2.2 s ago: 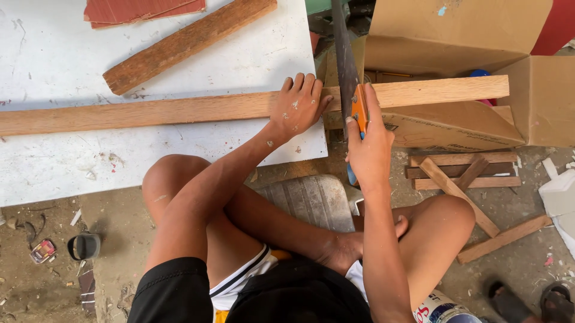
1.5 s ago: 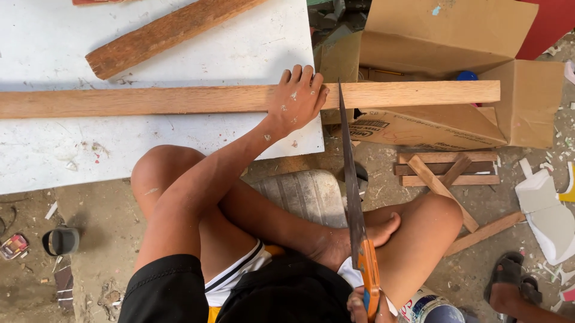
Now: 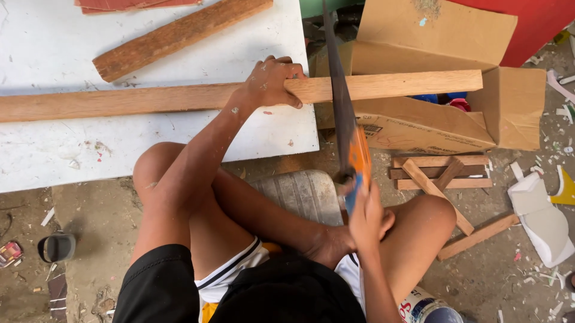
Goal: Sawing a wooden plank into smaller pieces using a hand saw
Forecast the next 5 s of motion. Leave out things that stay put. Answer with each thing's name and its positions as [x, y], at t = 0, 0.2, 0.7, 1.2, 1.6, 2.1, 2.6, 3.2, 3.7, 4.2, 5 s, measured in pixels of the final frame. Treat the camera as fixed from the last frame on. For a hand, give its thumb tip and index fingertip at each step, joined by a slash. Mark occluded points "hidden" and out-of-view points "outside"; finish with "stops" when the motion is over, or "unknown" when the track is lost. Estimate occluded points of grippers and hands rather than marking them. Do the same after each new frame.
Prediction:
hand saw with orange and blue handle: [345, 117] [339, 67] [351, 192] [332, 72] [344, 150] [338, 122] [344, 164] [332, 67] [351, 202] [333, 68] [339, 109]
left hand: [297, 108]/[301, 83] [298, 101]/[301, 77] [292, 99]/[299, 73] [308, 104]/[295, 80] [309, 107]/[293, 84] [308, 112]/[294, 88] stops
right hand: [363, 188]/[353, 181] [359, 132]/[348, 134] [370, 283]/[362, 272] [342, 135]/[337, 136] [360, 234]/[354, 226] [352, 193]/[344, 193] [357, 243]/[352, 239] [352, 132]/[340, 137] [371, 291]/[368, 284] [352, 133]/[342, 142] [353, 180]/[344, 183]

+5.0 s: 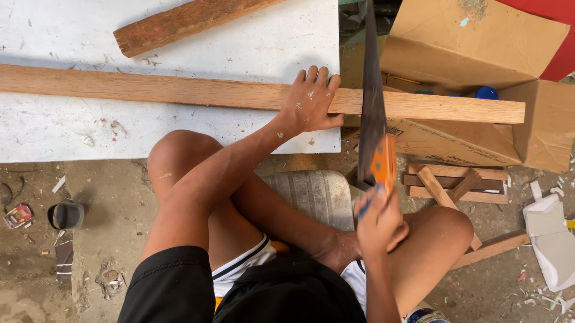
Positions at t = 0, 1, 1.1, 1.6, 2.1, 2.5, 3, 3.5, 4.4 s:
hand saw with orange and blue handle: [373, 112] [375, 106] [379, 73] [372, 203] [376, 66] [370, 160] [380, 79] [368, 179] [364, 194]
right hand: [379, 191]/[368, 191] [379, 182]/[365, 188] [385, 146]/[369, 154] [387, 295]/[380, 288] [377, 140]/[367, 146] [377, 246]/[374, 237] [385, 155]/[367, 162] [377, 267]/[362, 268] [370, 279]/[362, 273]

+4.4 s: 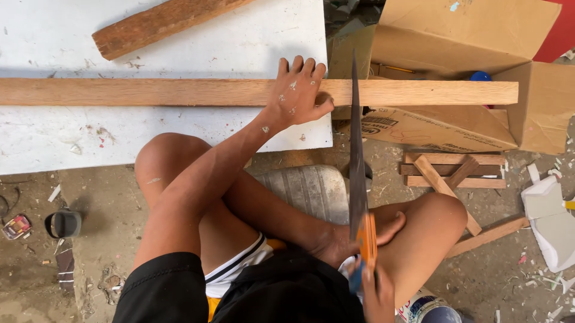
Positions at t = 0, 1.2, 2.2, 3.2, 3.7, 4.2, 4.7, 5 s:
hand saw with orange and blue handle: [358, 184] [371, 198] [362, 184] [367, 197] [363, 85] [366, 184] [366, 142] [371, 204]
left hand: [327, 98]/[316, 76] [329, 99]/[319, 78] [326, 94]/[316, 74] [327, 95]/[318, 72] [328, 99]/[318, 77] [330, 96]/[319, 73] [328, 86]/[316, 67] [329, 94]/[319, 70]
right hand: [367, 268]/[359, 263] [388, 282]/[389, 266] [374, 264]/[364, 264] [382, 288]/[375, 282] [372, 156]/[350, 170] [379, 270]/[365, 269] [383, 221]/[366, 226] [399, 296]/[376, 297]

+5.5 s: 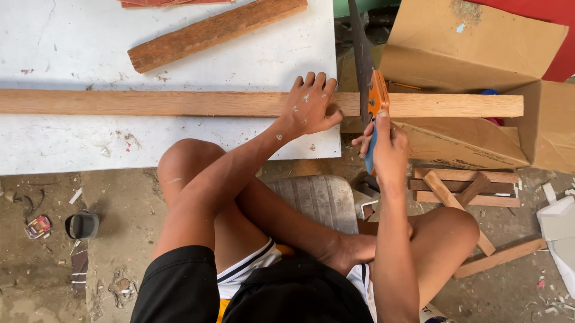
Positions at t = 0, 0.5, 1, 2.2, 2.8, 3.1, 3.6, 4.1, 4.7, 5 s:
hand saw with orange and blue handle: [365, 65] [367, 210] [368, 76] [371, 83] [376, 86] [380, 78] stops
left hand: [336, 113]/[328, 90] [337, 116]/[328, 94] [332, 114]/[326, 99] [132, 132]/[132, 129] [129, 135]/[120, 137] [115, 129]/[113, 131] [125, 127]/[106, 126] [124, 129]/[102, 125] [116, 131]/[106, 136] [107, 130]/[105, 138]
right hand: [387, 117]/[366, 138] [382, 291]/[360, 294] [395, 122]/[371, 145] [388, 138]/[365, 154] [387, 140]/[364, 154] [387, 139]/[366, 154] [383, 142]/[364, 156] stops

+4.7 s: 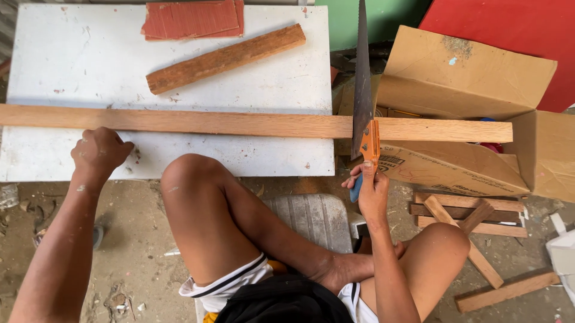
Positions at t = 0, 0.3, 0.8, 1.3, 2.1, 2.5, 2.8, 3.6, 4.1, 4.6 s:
hand saw with orange and blue handle: [363, 100] [362, 102] [365, 104] [366, 107] [363, 110] [367, 116] [366, 117] stops
left hand: [127, 148]/[118, 152] [119, 146]/[116, 154] [112, 142]/[109, 150] [223, 128]/[220, 122] [274, 122]/[279, 115] [255, 102]/[261, 102] [255, 115]/[264, 116] [247, 118]/[260, 110] [231, 120]/[246, 112] [236, 116]/[251, 110]
right hand: [368, 163]/[353, 176] [369, 163]/[353, 176] [369, 166]/[353, 177] [373, 167]/[355, 180] [362, 171]/[349, 181] [375, 175]/[355, 182] stops

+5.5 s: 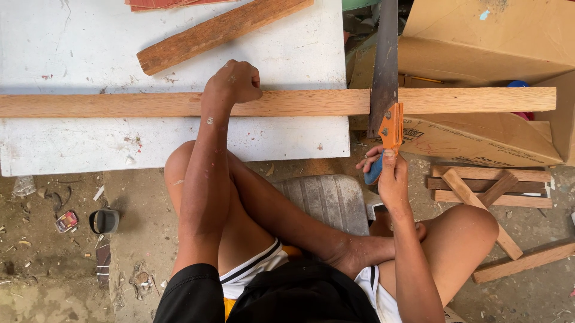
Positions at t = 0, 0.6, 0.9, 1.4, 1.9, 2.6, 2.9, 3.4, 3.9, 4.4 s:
hand saw with orange and blue handle: [385, 85] [384, 86] [384, 86] [384, 87] [387, 86] [388, 81] [387, 88] [386, 115] [402, 232] [393, 83]
long light wooden plank: [252, 104] [252, 104] [252, 104] [252, 104] [252, 104] [249, 102] [252, 101] [254, 96] [249, 96] [224, 97]
left hand: [249, 96]/[254, 93] [245, 95]/[255, 95] [244, 95]/[256, 96] [246, 96]/[256, 96] [295, 98]/[288, 82] [336, 114]/[335, 90] [336, 109]/[335, 89] [341, 99]/[339, 84] [344, 91]/[334, 83] [337, 94]/[329, 85]
right hand: [390, 150]/[369, 156] [391, 151]/[369, 158] [391, 151]/[370, 158] [391, 151]/[369, 158] [393, 150]/[370, 155] [386, 137]/[409, 113] [387, 144]/[409, 120] [385, 171]/[409, 141] [416, 312]/[427, 277] [404, 140]/[426, 110]

